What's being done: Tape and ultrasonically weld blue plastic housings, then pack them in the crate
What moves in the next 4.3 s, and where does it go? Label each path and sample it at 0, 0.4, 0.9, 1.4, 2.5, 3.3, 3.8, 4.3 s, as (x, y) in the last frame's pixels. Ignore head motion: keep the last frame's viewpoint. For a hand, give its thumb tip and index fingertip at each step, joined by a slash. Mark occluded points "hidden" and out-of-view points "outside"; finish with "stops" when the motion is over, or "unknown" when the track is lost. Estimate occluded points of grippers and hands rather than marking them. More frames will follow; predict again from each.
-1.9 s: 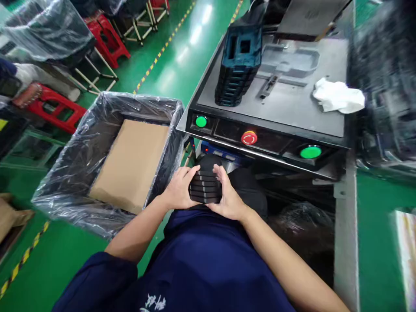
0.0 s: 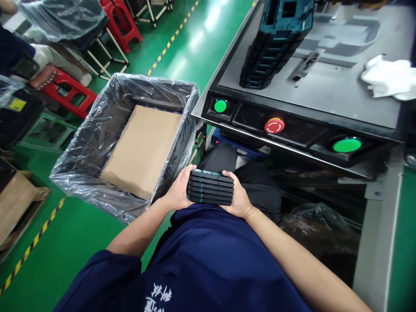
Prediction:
small stack of blue plastic housings: (211, 187) (211, 183) (211, 179) (220, 173) (219, 169) (218, 172) (230, 160) hidden
left hand: (201, 200)/(194, 165) (211, 204)/(193, 158) (217, 205)/(192, 151) (227, 204)/(192, 143) (237, 192)/(177, 150) (213, 188)/(193, 143) (215, 182)/(201, 137) unknown
right hand: (217, 201)/(226, 171) (213, 201)/(222, 171) (214, 204)/(216, 174) (222, 204)/(218, 187) (224, 208)/(214, 198) (229, 197)/(225, 175) (246, 182)/(251, 134) (284, 155)/(318, 99)

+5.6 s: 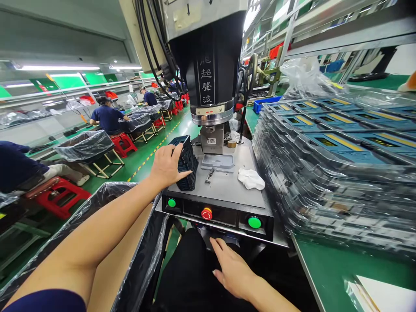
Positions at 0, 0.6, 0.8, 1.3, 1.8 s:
left hand: (189, 170)/(181, 145) (192, 174)/(183, 149) (192, 173)/(180, 148) (189, 176)/(184, 152) (183, 174)/(186, 153)

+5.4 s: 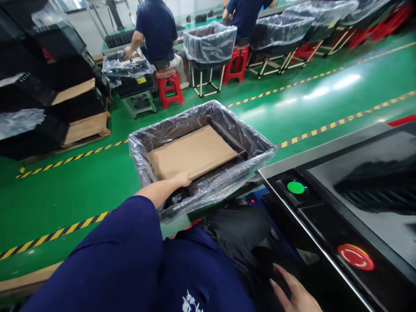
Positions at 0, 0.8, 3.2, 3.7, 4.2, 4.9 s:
brown cardboard sheet: (192, 153) (207, 146) hidden hidden hidden hidden
single blue plastic housing: hidden (174, 197) (174, 197) (181, 196) (201, 211) (254, 249)
left hand: (192, 182)/(188, 180) (181, 162)/(180, 162) (33, 205)/(41, 206) (194, 192)/(191, 189) unknown

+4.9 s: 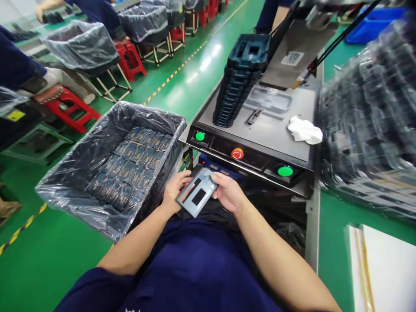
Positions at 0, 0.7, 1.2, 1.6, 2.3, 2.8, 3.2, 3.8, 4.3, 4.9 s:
single blue plastic housing: (197, 192) (191, 183) (191, 186) (192, 186) (205, 197) (214, 207) (210, 202) (211, 205) (216, 202) (215, 193)
yellow tape strip: hidden hidden hidden hidden hidden hidden hidden outside (273, 203) (210, 199)
left hand: (192, 185)/(190, 176) (174, 182)/(180, 186) (175, 189)/(176, 182) (176, 190)/(177, 183) (198, 199)/(202, 194) (203, 195)/(206, 189) (205, 203)/(207, 192) (208, 207)/(207, 192) (207, 195)/(206, 189) (201, 186)/(204, 184)
right hand: (209, 176)/(206, 175) (203, 179)/(202, 178) (197, 189)/(197, 182) (196, 191)/(197, 184) (198, 203)/(199, 195) (233, 210)/(229, 203) outside outside (291, 204)/(289, 202) (219, 198)/(221, 199)

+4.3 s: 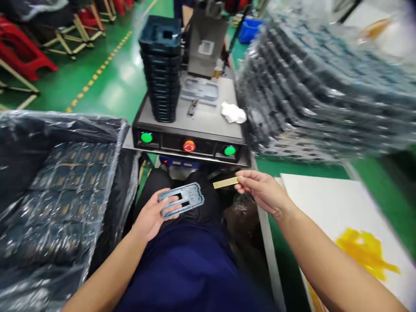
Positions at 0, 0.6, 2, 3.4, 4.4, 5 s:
single blue plastic housing: (181, 200) (177, 193) (181, 190) hidden (206, 86) (206, 86)
yellow tape strip: (226, 183) (175, 202) (181, 197) hidden (203, 88) (203, 88)
left hand: (170, 198)/(169, 191) (160, 192)/(165, 187) (169, 197)/(167, 184) (166, 189)/(165, 178) (160, 169)/(149, 160) (173, 149)/(147, 138)
right hand: (238, 179)/(237, 176) (182, 196)/(186, 195) (199, 195)/(184, 173) unknown

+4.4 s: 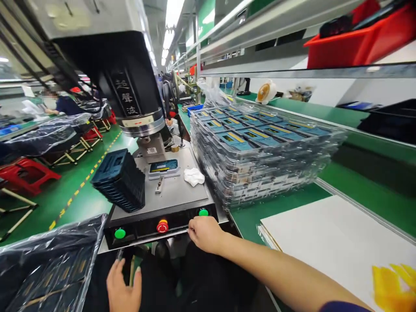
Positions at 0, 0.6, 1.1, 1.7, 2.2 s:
left hand: (137, 268)/(125, 258) (146, 238)/(119, 234) (146, 237)/(121, 233) (173, 277)/(163, 256) (175, 259)/(161, 246)

